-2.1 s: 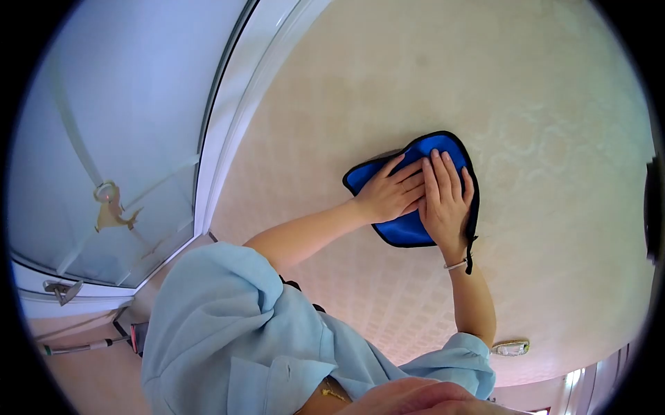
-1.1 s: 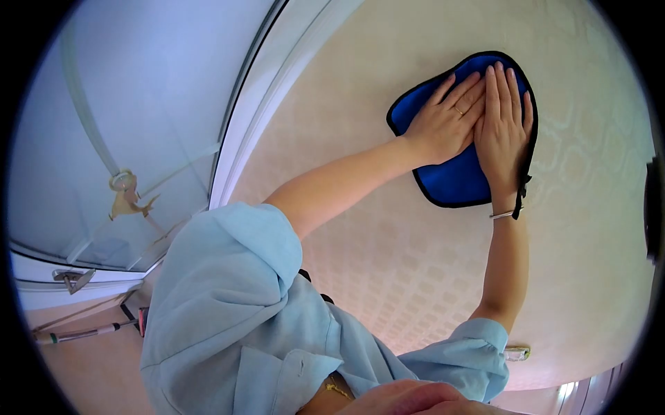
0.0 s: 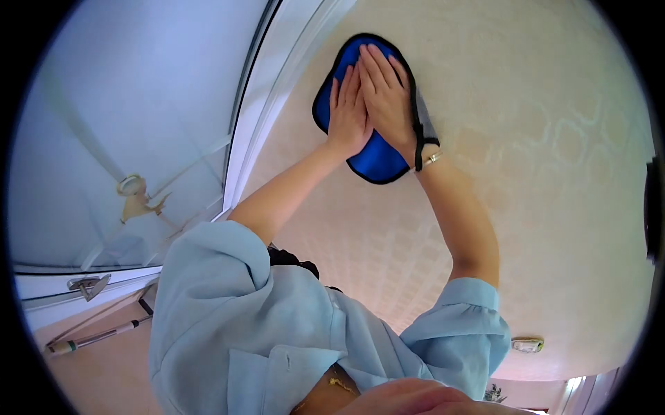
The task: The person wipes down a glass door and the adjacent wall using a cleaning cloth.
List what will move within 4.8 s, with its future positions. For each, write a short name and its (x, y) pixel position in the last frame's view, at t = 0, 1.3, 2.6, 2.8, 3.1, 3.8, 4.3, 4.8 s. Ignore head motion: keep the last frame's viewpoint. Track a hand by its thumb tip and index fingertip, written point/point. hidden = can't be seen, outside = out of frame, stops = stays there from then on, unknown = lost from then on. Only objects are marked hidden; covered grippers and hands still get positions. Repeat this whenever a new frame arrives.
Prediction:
blue and gray cleaning cloth: (372, 109) (465, 147) (314, 152) (293, 174) (305, 169) (317, 159) (327, 151) (384, 143)
left hand: (381, 110)/(364, 72) (487, 156)/(497, 122) (334, 137)/(315, 114) (314, 156)/(292, 140) (324, 156)/(304, 137) unknown
right hand: (368, 83)/(359, 57) (493, 137)/(499, 108) (306, 179)/(307, 152) (289, 194)/(286, 170) (297, 195)/(297, 170) (286, 196)/(284, 172) (316, 204)/(316, 177) (367, 202)/(384, 171)

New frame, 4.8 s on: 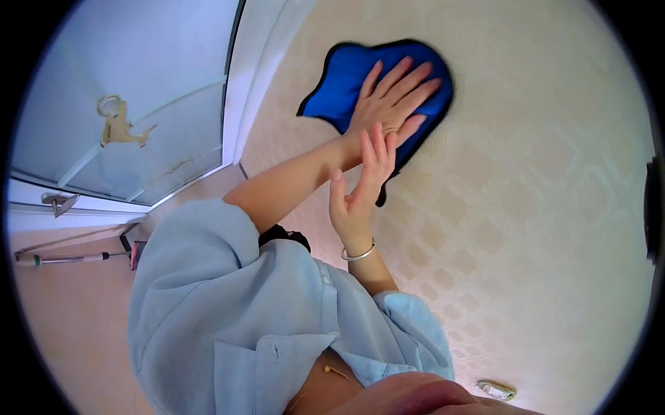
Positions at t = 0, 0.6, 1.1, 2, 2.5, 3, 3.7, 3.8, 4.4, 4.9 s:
blue and gray cleaning cloth: (378, 100) (458, 182) (536, 245) (435, 270) (430, 271) (421, 260) (390, 230) (386, 226) (298, 138) (277, 130)
left hand: (422, 116)/(434, 85) (481, 225)/(507, 216) (546, 272)/(570, 280) (440, 293)/(458, 295) (433, 295)/(450, 293) (435, 270)/(452, 261) (405, 233)/(411, 222) (402, 225)/(406, 214) (302, 120)/(290, 106) (288, 124)/(280, 112)
right hand: (335, 170)/(365, 131) (432, 247)/(478, 236) (458, 309)/(500, 307) (447, 303)/(468, 296) (451, 301)/(472, 295) (429, 296)/(429, 287) (379, 263)/(387, 245) (375, 261)/(384, 241) (293, 175)/(301, 144) (283, 151)/(286, 129)

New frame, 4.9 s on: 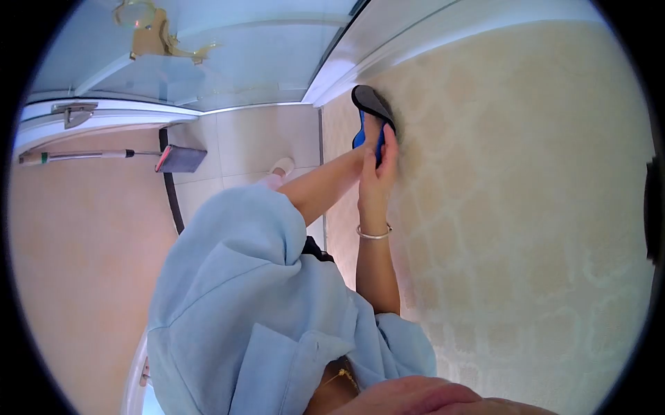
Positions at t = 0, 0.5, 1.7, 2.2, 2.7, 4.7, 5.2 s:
blue and gray cleaning cloth: (374, 119) (418, 122) (331, 236) outside hidden hidden outside
left hand: (390, 116)/(387, 97) (445, 164)/(456, 140) (240, 231)/(282, 207) unknown
right hand: (368, 153)/(386, 128) (392, 229)/(389, 221) (350, 234)/(382, 204) unknown

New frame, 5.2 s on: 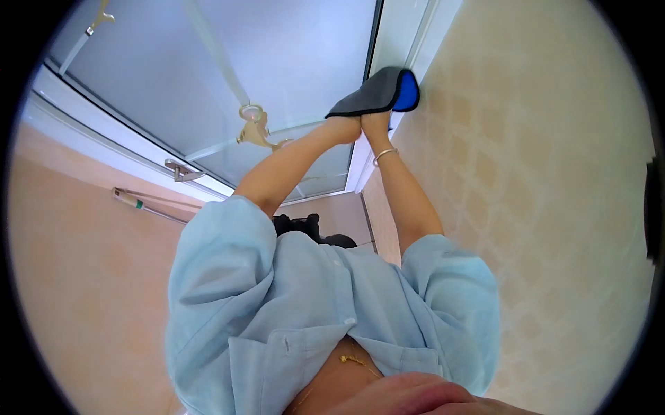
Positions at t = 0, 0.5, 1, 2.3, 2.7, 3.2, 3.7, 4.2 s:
blue and gray cleaning cloth: (378, 93) (376, 92) (357, 130) (283, 168) (241, 171) (152, 197) (50, 185) (41, 162)
left hand: (362, 121)/(361, 117) (395, 75)/(401, 57) (375, 119)/(383, 106) (279, 141)/(278, 133) (232, 155)/(233, 145) (152, 194)/(136, 186) (52, 172)/(37, 181) (55, 157)/(38, 161)
right hand: (361, 96)/(376, 79) (373, 84)/(399, 71) (370, 112)/(375, 116) (289, 136)/(286, 132) (259, 139)/(257, 135) (162, 186)/(152, 174) (45, 185)/(35, 172) (35, 167)/(24, 169)

